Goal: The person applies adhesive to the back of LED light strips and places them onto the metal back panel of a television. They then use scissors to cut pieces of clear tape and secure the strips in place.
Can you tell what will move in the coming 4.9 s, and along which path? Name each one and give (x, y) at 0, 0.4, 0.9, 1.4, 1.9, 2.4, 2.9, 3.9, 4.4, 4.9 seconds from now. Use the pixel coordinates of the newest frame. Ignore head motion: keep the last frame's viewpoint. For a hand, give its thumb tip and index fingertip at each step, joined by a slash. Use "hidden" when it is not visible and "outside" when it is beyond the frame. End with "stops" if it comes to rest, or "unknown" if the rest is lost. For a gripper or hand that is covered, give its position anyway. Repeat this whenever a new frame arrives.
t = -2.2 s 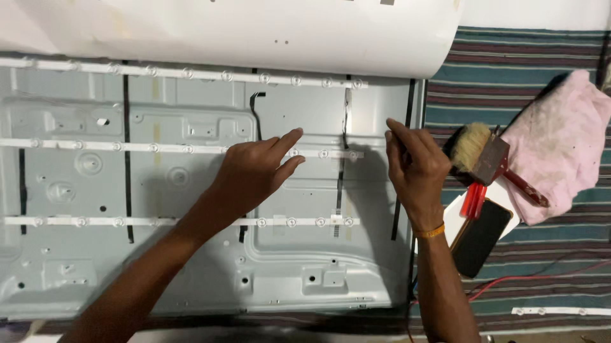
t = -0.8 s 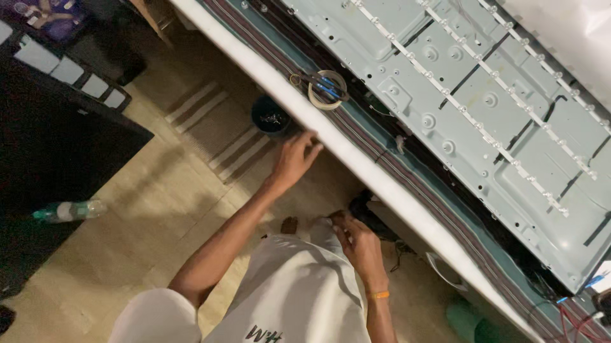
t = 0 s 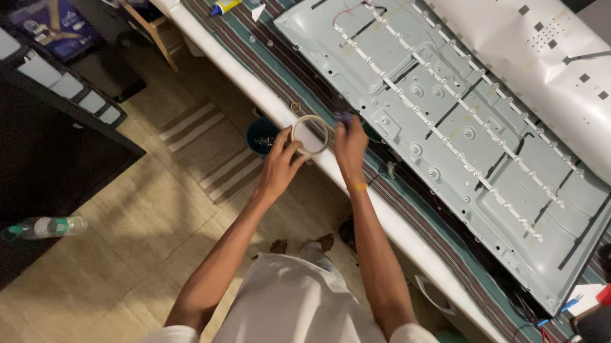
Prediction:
roll of clear tape: (310, 134) (341, 202) (354, 246) (396, 284) (403, 272) (395, 292) (381, 304) (370, 326) (353, 342) (350, 335)
small blue-handled snips: (344, 112) (376, 211) (383, 265) (429, 292) (446, 290) (428, 292) (413, 302) (400, 314) (375, 319) (371, 314)
left hand: (308, 156)/(304, 144) (324, 219)/(324, 207) (359, 252)/(353, 241) (375, 277)/(383, 276) (385, 276)/(389, 278) (392, 308)/(391, 286) (377, 314)/(370, 299) (363, 317)/(369, 307) (340, 331)/(342, 324) (341, 324)/(340, 316)
right hand: (338, 124)/(339, 123) (361, 213)/(363, 203) (362, 266)/(373, 252) (409, 302)/(405, 280) (426, 293)/(424, 269) (405, 289)/(411, 280) (391, 299)/(397, 293) (379, 314)/(381, 311) (358, 323)/(360, 322) (354, 316)/(354, 317)

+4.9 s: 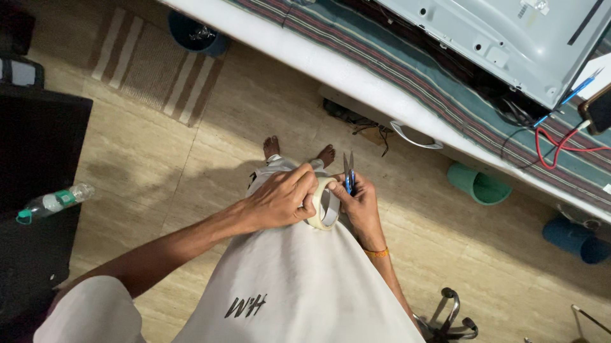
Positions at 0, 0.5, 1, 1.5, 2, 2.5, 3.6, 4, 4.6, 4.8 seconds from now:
roll of clear tape: (323, 203) (321, 198) (320, 185) (329, 193) (325, 191) (325, 203) (325, 99) (306, 137) (306, 193) (307, 198)
small blue-handled snips: (349, 175) (352, 174) (340, 172) (348, 177) (366, 187) (367, 186) (339, 139) (332, 150) (335, 208) (350, 211)
left hand: (310, 198)/(305, 191) (311, 188)/(317, 175) (307, 179)/(307, 170) (322, 152)/(317, 147) (328, 156)/(322, 154) (333, 171)/(328, 167) (317, 103)/(313, 96) (315, 95)/(310, 86) (319, 154)/(311, 151) (325, 165)/(317, 161)
right hand: (330, 184)/(333, 184) (332, 180)/(333, 181) (325, 177)/(330, 183) (335, 181)/(344, 178) (354, 186)/(357, 187) (363, 191)/(357, 181) (308, 150)/(327, 119) (301, 159)/(308, 163) (318, 209)/(318, 198) (336, 217)/(335, 194)

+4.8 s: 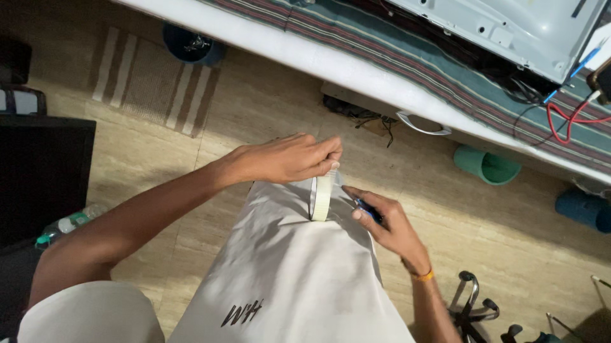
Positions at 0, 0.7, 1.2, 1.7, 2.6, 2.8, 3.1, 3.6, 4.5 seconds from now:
roll of clear tape: (321, 197) (313, 195) (390, 127) (416, 74) (424, 72) stops
small blue-handled snips: (364, 207) (335, 196) (386, 148) (404, 69) (421, 67) stops
piece of clear tape: hidden hidden (353, 77) outside outside outside outside outside outside
left hand: (335, 163)/(327, 159) (323, 158)/(318, 155) (347, 69)/(343, 68) outside outside outside outside outside outside
right hand: (351, 214)/(347, 191) (330, 212)/(329, 202) (368, 151)/(386, 141) (395, 79)/(415, 57) outside outside outside outside outside

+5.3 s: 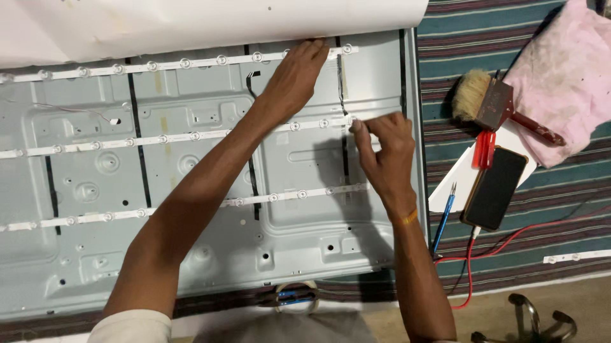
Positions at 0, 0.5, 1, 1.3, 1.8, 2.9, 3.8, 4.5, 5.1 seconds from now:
roll of clear tape: (296, 298) (296, 298) (297, 294) (305, 283) (306, 291) outside outside outside (299, 288)
small blue-handled snips: (290, 297) (290, 297) (308, 292) (320, 300) (321, 313) (327, 326) outside outside (290, 307)
left hand: (305, 68)/(327, 43) (268, 269)/(270, 256) (266, 314)/(260, 291) (290, 308)/(278, 281) (285, 303)/(281, 295) outside/(266, 342) outside (302, 337)/(295, 320) (214, 257)/(219, 257)
right hand: (354, 125)/(356, 131) (310, 314)/(308, 302) (308, 293)/(308, 284) (308, 308)/(317, 283) (311, 313)/(316, 308) (315, 338)/(315, 311) outside outside (290, 322)/(292, 304)

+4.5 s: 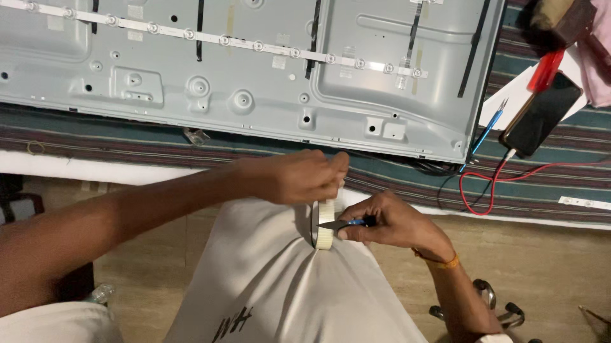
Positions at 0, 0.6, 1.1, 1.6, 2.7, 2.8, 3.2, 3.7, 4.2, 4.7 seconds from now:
roll of clear tape: (323, 225) (327, 170) (322, 167) stops
small blue-handled snips: (347, 223) (313, 187) (315, 174) stops
piece of clear tape: hidden (282, 92) (297, 95) (348, 20) outside outside outside outside outside hidden
left hand: (339, 188)/(329, 180) (268, 87)/(270, 94) (288, 82)/(295, 93) outside/(347, 1) outside outside outside outside outside (281, 65)/(293, 37)
right hand: (342, 237)/(340, 227) (312, 198)/(317, 183) (339, 149)/(345, 132) (348, 28)/(351, 26) outside outside outside outside outside (325, 190)/(326, 173)

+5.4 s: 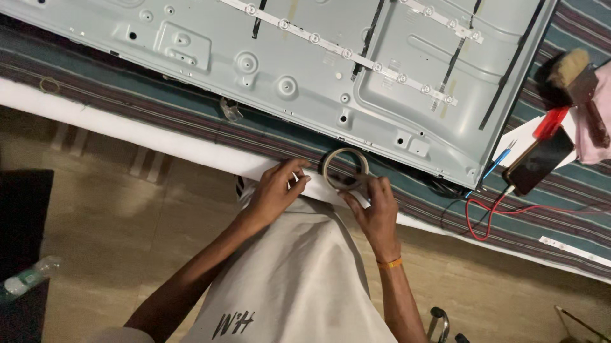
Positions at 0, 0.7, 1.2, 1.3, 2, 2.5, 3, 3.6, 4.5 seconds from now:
roll of clear tape: (345, 169) (343, 171) (335, 166) (330, 169) (311, 202) (308, 198) (313, 201) (321, 196) (301, 189)
small blue-handled snips: (359, 184) (353, 207) (343, 203) (340, 204) (335, 219) (341, 193) (342, 199) (358, 203) (305, 203)
left hand: (307, 180)/(306, 164) (329, 193)/(325, 173) (314, 182)/(312, 160) (306, 179)/(306, 164) (294, 192)/(289, 185) (294, 171)/(290, 165) (305, 189)/(304, 177) (317, 171)/(311, 159) (279, 145)/(275, 139)
right hand: (347, 193)/(358, 176) (344, 199)/(345, 192) (340, 200)/(335, 187) (339, 203)/(332, 190) (319, 220)/(320, 203) (327, 199)/(320, 195) (315, 215)/(330, 200) (348, 215)/(347, 190) (298, 214)/(305, 201)

